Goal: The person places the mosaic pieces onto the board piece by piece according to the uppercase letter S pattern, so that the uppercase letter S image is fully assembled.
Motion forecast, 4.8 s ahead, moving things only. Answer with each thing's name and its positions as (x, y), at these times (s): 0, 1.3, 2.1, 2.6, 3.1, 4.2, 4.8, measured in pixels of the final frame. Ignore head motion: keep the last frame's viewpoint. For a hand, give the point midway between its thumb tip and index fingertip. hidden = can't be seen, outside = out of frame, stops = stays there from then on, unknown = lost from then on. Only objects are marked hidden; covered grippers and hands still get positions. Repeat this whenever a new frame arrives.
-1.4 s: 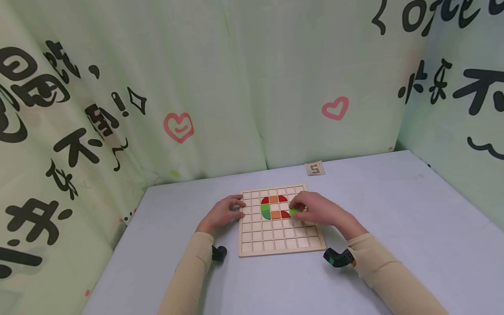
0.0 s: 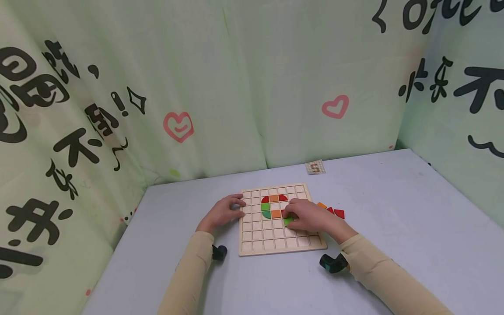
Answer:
right hand: (291, 221) (293, 220) (327, 199) (336, 199) (338, 204) (344, 214) (343, 211)

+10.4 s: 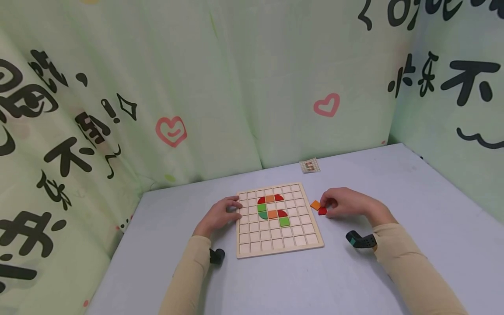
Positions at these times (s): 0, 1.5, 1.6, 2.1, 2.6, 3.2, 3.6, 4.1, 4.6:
red quarter-circle tile: (322, 211) (326, 215) (326, 215) (326, 217) (320, 214) (297, 218) (291, 225) (287, 229) (285, 231)
right hand: (329, 209) (336, 216) (333, 215) (330, 216) (326, 212) (304, 217) (297, 223) (294, 228) (292, 229)

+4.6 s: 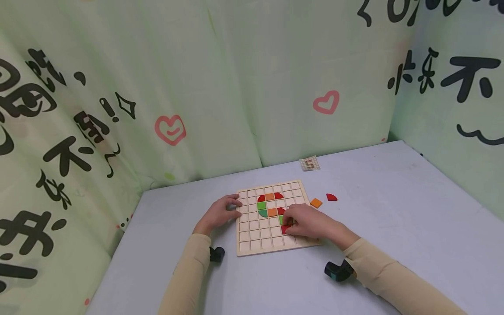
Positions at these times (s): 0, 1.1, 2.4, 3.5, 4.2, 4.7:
orange square tile: (316, 203) (316, 203) (317, 203) (318, 201) (302, 205) (282, 223)
right hand: (291, 227) (292, 221) (322, 202) (320, 200) (304, 205) (285, 222)

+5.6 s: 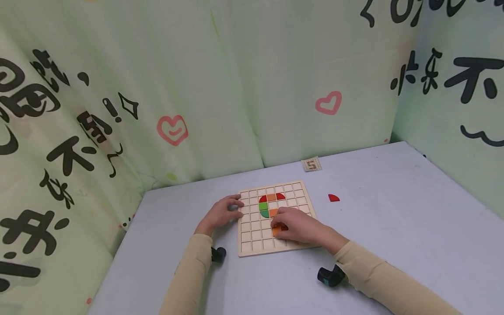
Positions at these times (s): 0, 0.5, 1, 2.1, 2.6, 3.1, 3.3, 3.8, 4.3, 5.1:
right hand: (280, 230) (280, 230) (280, 230) (280, 230) (286, 221) (305, 202) (314, 197) (329, 197) (334, 198) (333, 201)

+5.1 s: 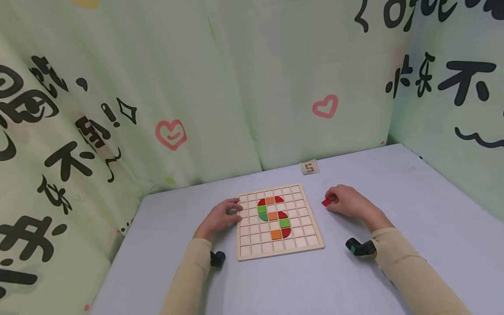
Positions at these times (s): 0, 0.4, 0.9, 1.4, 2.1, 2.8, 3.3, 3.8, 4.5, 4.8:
red quarter-circle tile: (327, 202) (325, 204) (325, 206) (326, 209) (325, 208) (326, 207) (325, 211) (322, 208) (286, 223) (272, 232)
right hand: (332, 203) (329, 205) (329, 204) (329, 209) (327, 209) (325, 205) (327, 208) (325, 209) (291, 223) (278, 232)

